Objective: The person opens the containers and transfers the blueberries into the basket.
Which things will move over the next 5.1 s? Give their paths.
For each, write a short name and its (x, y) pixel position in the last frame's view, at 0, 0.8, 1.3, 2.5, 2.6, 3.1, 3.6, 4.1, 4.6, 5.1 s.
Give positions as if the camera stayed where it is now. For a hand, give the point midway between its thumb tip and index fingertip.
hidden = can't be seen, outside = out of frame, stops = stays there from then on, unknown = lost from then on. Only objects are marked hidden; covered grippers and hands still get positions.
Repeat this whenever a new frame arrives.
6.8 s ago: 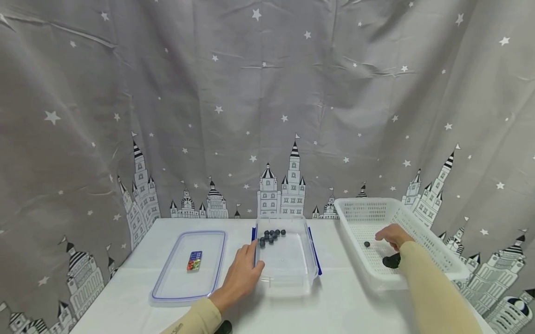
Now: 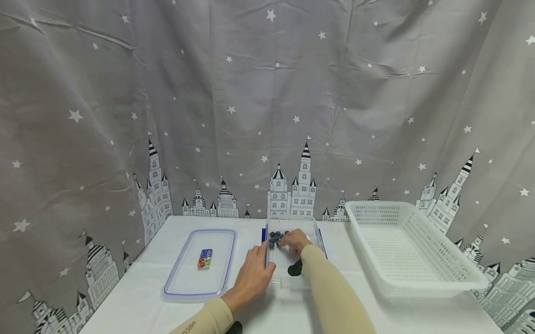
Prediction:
blueberry: (278, 244) (281, 236) (282, 228) (305, 215) (309, 215) (329, 214) (348, 214) (363, 219) (374, 228) (381, 235)
right hand: (270, 243) (273, 235) (273, 228) (297, 215) (301, 214) (320, 214) (340, 213) (354, 219) (366, 229) (378, 237)

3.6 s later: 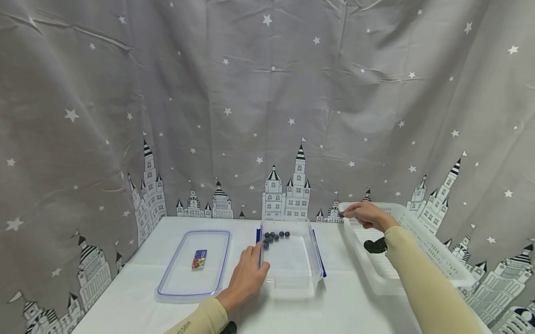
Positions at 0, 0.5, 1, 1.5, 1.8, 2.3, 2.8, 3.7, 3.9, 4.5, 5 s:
blueberry: (341, 214) (357, 219) (367, 228) (373, 235) (377, 240) (378, 244) (382, 249) stops
right hand: (333, 213) (348, 219) (359, 230) (370, 237) (374, 241) (376, 245) (369, 241) (331, 219) (323, 218) (302, 220) (282, 226)

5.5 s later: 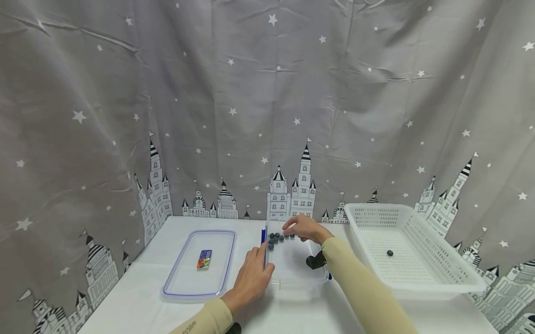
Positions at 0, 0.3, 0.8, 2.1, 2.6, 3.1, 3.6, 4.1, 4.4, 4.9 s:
blueberry: (271, 246) (271, 246) (271, 246) (271, 248) (271, 248) (271, 247) (272, 247) (276, 239) (282, 232) (293, 222)
right hand: (273, 231) (271, 235) (268, 239) (266, 246) (266, 246) (265, 247) (266, 246) (269, 237) (273, 231) (284, 220)

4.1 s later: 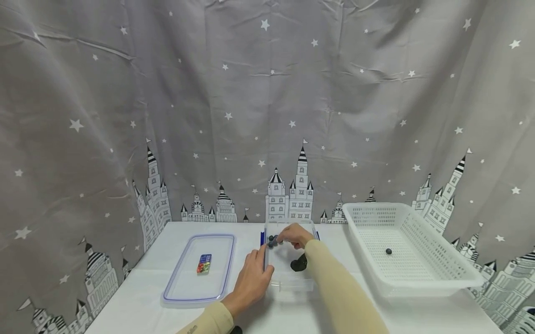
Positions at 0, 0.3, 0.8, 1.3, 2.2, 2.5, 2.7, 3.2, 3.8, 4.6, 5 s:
blueberry: (275, 240) (281, 233) (292, 223) (305, 214) (339, 213) (351, 216) (355, 218) (365, 223) (374, 236) (376, 245) (375, 252)
right hand: (268, 239) (272, 232) (282, 222) (296, 213) (331, 212) (341, 215) (345, 217) (356, 223) (369, 238) (373, 246) (373, 244)

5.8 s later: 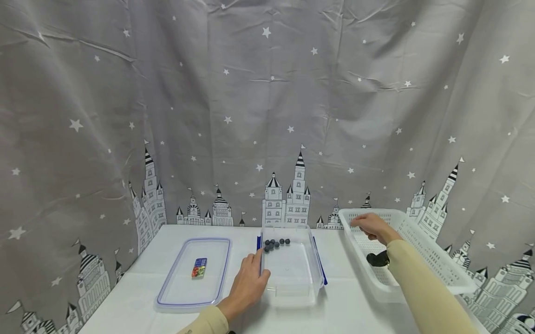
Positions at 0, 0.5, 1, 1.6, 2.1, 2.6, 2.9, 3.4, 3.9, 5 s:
right hand: (339, 222) (321, 222) (305, 223) (289, 228) (277, 231) (272, 236) (273, 237) (279, 240) (281, 241) (277, 244)

